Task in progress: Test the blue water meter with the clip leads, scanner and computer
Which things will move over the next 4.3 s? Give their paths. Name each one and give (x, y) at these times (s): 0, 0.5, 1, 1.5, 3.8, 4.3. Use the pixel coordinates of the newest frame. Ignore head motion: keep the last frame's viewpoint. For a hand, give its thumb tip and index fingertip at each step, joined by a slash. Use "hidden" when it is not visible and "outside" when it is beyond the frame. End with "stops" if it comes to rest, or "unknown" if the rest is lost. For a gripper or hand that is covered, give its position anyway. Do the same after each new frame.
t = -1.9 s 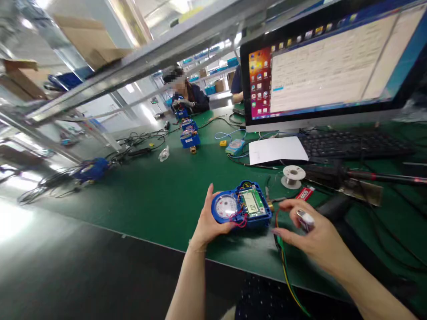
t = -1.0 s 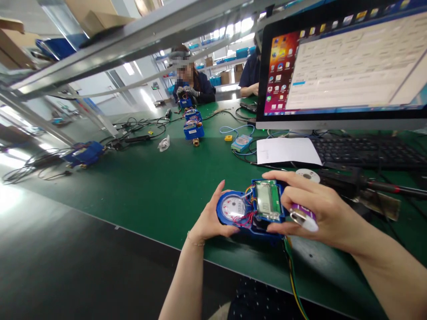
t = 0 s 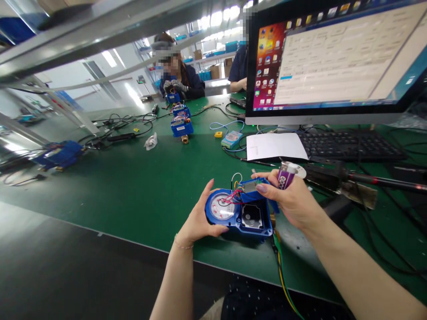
green LCD circuit module: (254, 188) (245, 200) (256, 215) stops
purple lighter: (287, 175) (273, 193) (287, 221) (287, 219) (257, 180) (257, 180)
yellow and green clip leads: (277, 246) (277, 246) (277, 246) (277, 246) (251, 308) hidden
left hand: (229, 231)/(212, 181) (230, 229)/(210, 182) (237, 238)/(216, 196) (228, 225)/(237, 232) (249, 276)/(242, 287) (271, 312)/outside
right hand: (255, 188)/(279, 189) (241, 214)/(251, 196) (260, 231)/(281, 229) (261, 234)/(282, 232) unknown

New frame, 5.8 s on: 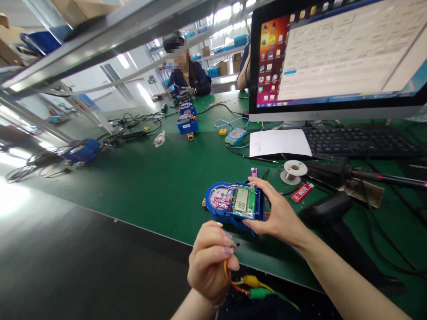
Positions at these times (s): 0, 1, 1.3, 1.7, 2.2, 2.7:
blue water meter: (234, 204) (237, 205) (238, 207) (238, 215) (239, 214) (240, 209)
green LCD circuit module: (245, 201) (249, 209) (250, 213) (251, 225) (250, 225) (251, 218)
yellow and green clip leads: (250, 285) (250, 259) (247, 258) (245, 266) (248, 263) (246, 251)
left hand: (240, 261)/(232, 257) (242, 232)/(237, 232) (242, 235)/(240, 237) (242, 257)/(244, 255) (243, 257)/(245, 256) (243, 240)/(245, 241)
right hand: (246, 218)/(248, 183) (251, 234)/(257, 187) (250, 234)/(255, 196) (254, 242)/(258, 207) (253, 244)/(257, 208) (253, 237)/(256, 202)

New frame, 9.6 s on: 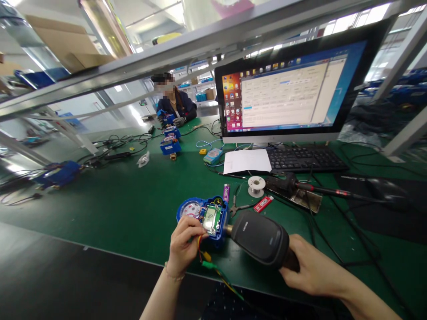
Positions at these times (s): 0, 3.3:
blue water meter: (203, 219) (210, 204)
black computer mouse: (386, 191) (376, 194)
right hand: (284, 268)/(275, 263) (370, 193)/(375, 185)

